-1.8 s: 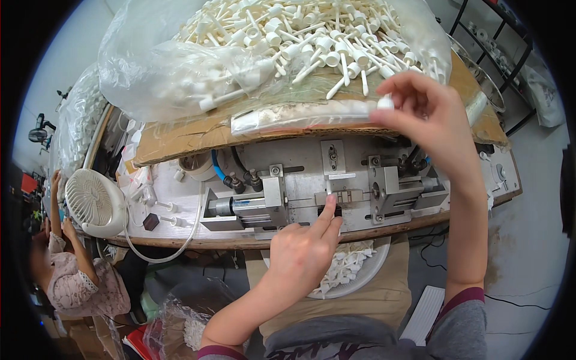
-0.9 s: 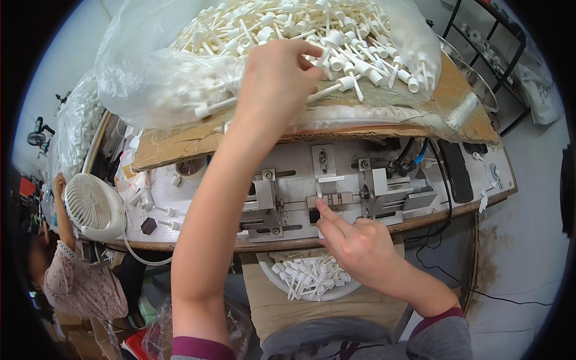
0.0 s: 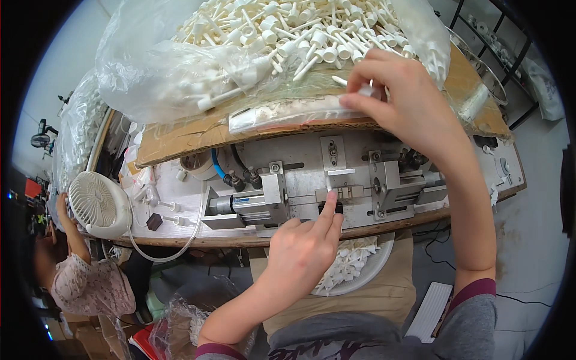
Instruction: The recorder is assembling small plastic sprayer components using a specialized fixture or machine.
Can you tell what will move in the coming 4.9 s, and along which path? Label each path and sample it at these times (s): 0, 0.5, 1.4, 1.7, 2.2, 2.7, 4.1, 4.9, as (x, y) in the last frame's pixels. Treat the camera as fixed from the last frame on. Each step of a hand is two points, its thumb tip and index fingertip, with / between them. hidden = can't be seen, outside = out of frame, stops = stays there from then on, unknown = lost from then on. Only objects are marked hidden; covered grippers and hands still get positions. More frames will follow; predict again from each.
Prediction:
white plastic cap with stem: (329, 191) (334, 212) hidden hidden hidden hidden hidden hidden
white plastic cap with stem: (355, 86) (363, 192) (331, 217) hidden hidden hidden hidden hidden
white plastic cap with stem: hidden hidden (373, 205) (344, 242) (291, 219) (306, 209) hidden hidden
white plastic cap with stem: hidden hidden (377, 181) (360, 201) (330, 194) (331, 188) hidden hidden
left hand: (332, 236)/(333, 220) (328, 178)/(326, 158) (334, 169)/(355, 156) (323, 220)/(331, 197) (308, 250)/(302, 225) (305, 246)/(307, 222) (318, 54)/(328, 45) (313, 215)/(319, 154)
right hand: (354, 95)/(360, 88) (363, 224)/(368, 208) (378, 188)/(367, 158) (358, 232)/(360, 200) (338, 243)/(333, 224) (335, 238)/(334, 217) (346, 240)/(343, 227) (379, 66)/(369, 48)

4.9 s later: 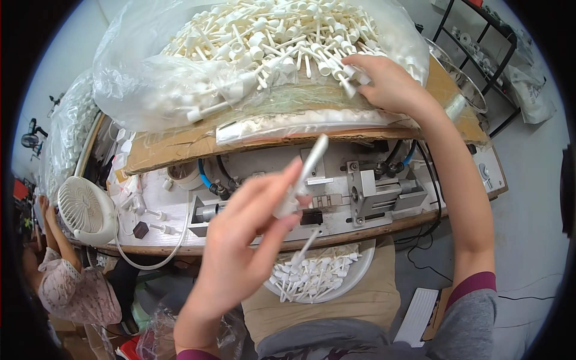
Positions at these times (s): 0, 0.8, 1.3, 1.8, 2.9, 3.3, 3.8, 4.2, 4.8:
white plastic cap with stem: (301, 178) (308, 196) hidden hidden hidden hidden hidden hidden hidden
white plastic cap with stem: hidden (349, 86) (323, 170) (308, 198) hidden hidden hidden hidden hidden
white plastic cap with stem: hidden hidden (342, 168) (378, 172) (308, 199) (308, 217) hidden hidden hidden
white plastic cap with stem: hidden hidden (313, 166) (346, 199) (297, 229) (287, 225) (311, 198) (310, 220) hidden
white plastic cap with stem: hidden hidden (336, 85) (336, 85) (336, 85) (336, 85) (342, 92) (326, 216) (307, 209)
white plastic cap with stem: hidden hidden hidden (303, 74) (303, 74) (303, 74) (303, 74) (303, 74) (317, 92)
left hand: (291, 222)/(296, 167) (314, 242)/(313, 227) (325, 213)/(320, 183) (311, 243)/(313, 228) (302, 259)/(299, 240) (294, 254)/(290, 235) (313, 243)/(314, 228) (309, 167)/(305, 147) (325, 118)/(319, 94)
right hand: (354, 82)/(346, 65) (346, 85)/(345, 76) (335, 208)/(339, 172) (377, 215)/(382, 180) (325, 246)/(314, 225) (327, 192)/(324, 173) (329, 106)/(341, 97) (337, 240)/(330, 225) (321, 241)/(320, 227)

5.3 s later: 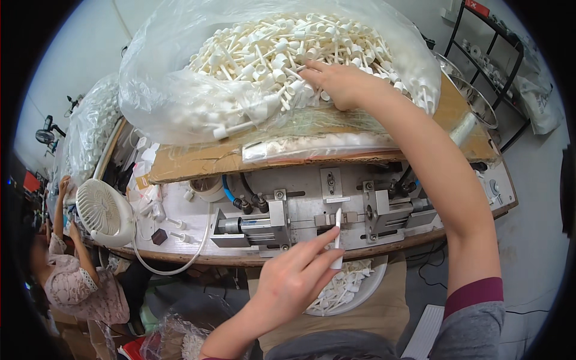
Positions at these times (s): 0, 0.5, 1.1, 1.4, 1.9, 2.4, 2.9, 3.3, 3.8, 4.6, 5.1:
white plastic cap with stem: (337, 238) (330, 220) (327, 214) (328, 245) hidden hidden hidden hidden hidden hidden hidden
white plastic cap with stem: hidden (315, 116) (331, 88) hidden hidden hidden hidden hidden hidden hidden hidden
white plastic cap with stem: hidden (343, 112) (359, 83) (351, 62) hidden hidden hidden hidden hidden hidden hidden
white plastic cap with stem: hidden hidden hidden hidden (352, 139) (329, 222) (328, 217) hidden hidden hidden hidden
white plastic cap with stem: hidden hidden hidden hidden (386, 92) (417, 168) (372, 220) (328, 218) (330, 238) hidden hidden
white plastic cap with stem: hidden hidden hidden hidden hidden (350, 114) (350, 114) (355, 109) (329, 170) (329, 217) (328, 213)
white plastic cap with stem: hidden hidden hidden hidden hidden hidden hidden hidden hidden (342, 114) (350, 68)
white plastic cap with stem: hidden hidden hidden hidden hidden hidden hidden hidden hidden (371, 123) (369, 89)
left hand: (332, 270)/(338, 251) (332, 263)/(334, 248) (333, 258)/(335, 234) (337, 244)/(333, 199) (338, 209)/(318, 157) (331, 264)/(332, 248) (334, 258)/(336, 239) (352, 117)/(356, 102) (334, 201)/(333, 171) (329, 259)/(331, 246) (331, 254)/(333, 242)
right hand: (341, 89)/(306, 71) (354, 117)/(327, 107) (357, 94)/(356, 82) (359, 81)/(355, 55) (378, 104)/(367, 91) (403, 172)/(395, 147) (374, 251)/(377, 227) (345, 262)/(339, 249) (343, 238)/(337, 212) (352, 112)/(342, 106) (355, 81)/(351, 75)

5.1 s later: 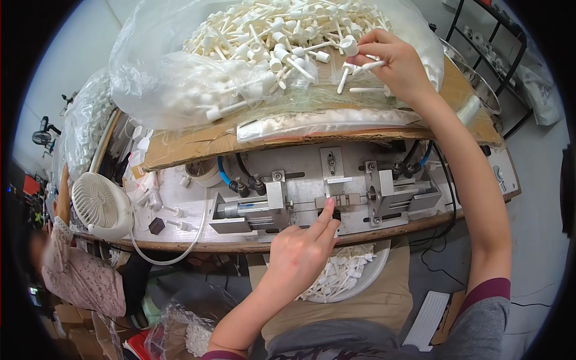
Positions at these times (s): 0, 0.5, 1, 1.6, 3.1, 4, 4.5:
white plastic cap with stem: (349, 45) (336, 216) (329, 198) (328, 205) hidden hidden hidden
white plastic cap with stem: (369, 66) (350, 261) (411, 187) (353, 203) (331, 192) hidden hidden
white plastic cap with stem: hidden hidden hidden hidden (359, 74) (396, 182) (366, 215)
left hand: (332, 238)/(334, 225) (340, 253)/(327, 210) (333, 243)/(333, 226) (347, 245)/(346, 220) (334, 242)/(335, 227) (333, 242)/(334, 227) (356, 255)/(359, 231)
right hand: (354, 57)/(350, 52) (346, 214)/(337, 194) (417, 179)/(391, 198) (349, 186)/(343, 191) (362, 82)/(364, 68) (390, 206)/(367, 216) (357, 245)/(350, 238)

